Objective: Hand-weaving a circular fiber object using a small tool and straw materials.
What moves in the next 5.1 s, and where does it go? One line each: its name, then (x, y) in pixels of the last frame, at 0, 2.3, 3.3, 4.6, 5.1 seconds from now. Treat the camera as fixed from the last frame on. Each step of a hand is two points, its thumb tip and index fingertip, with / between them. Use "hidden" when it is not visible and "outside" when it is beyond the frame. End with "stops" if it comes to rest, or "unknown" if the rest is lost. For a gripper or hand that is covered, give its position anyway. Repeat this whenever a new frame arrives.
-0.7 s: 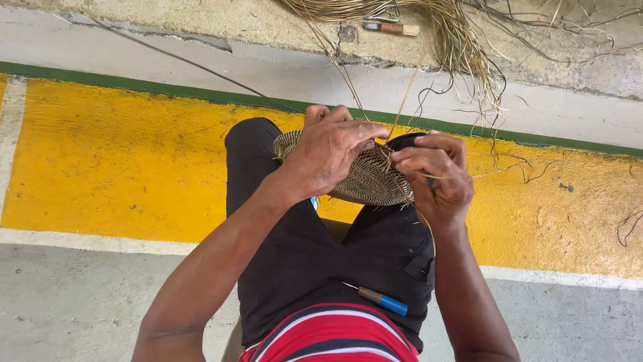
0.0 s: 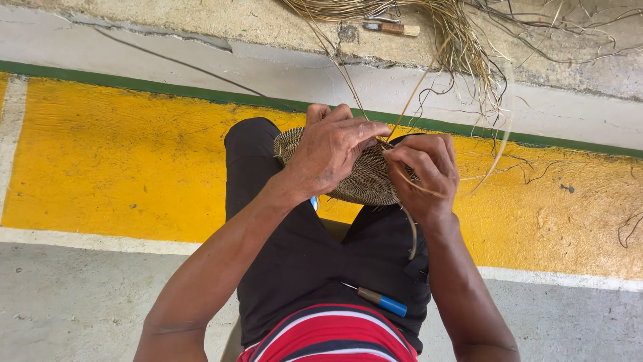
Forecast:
round woven fiber disc: (354, 171) (372, 178) (362, 180) (381, 189) (386, 192)
long pale straw weaving strand: (414, 185) hidden (390, 107) (393, 136) (413, 201)
left hand: (370, 145)/(389, 129) (390, 150)/(389, 140) (376, 151)/(380, 142) (381, 181)/(402, 170) (389, 184)/(400, 174)

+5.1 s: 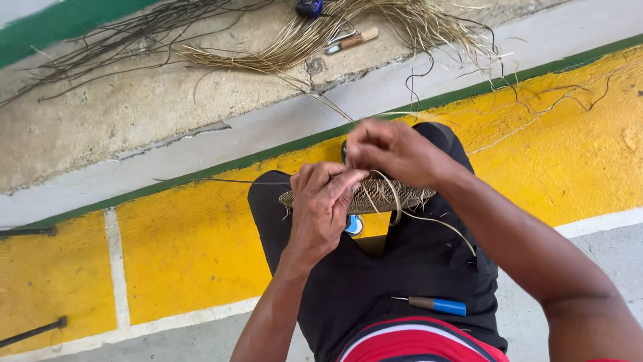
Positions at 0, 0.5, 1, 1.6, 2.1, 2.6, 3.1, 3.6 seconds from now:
round woven fiber disc: (360, 197) (358, 196) (355, 195) (342, 195) (341, 195) (343, 197) (351, 201) (343, 204)
long pale straw weaving strand: (394, 191) (326, 125) (330, 120) (338, 111) (338, 112) (390, 178) (426, 234) (371, 194)
left hand: (359, 189)/(365, 175) (355, 183)/(359, 176) (348, 169)/(354, 163) (338, 163)/(347, 149) (338, 160)/(345, 148) (337, 165)/(345, 151) (345, 189)/(354, 177) (340, 182)/(346, 171)
right hand: (351, 144)/(350, 147) outside/(267, 10) unknown

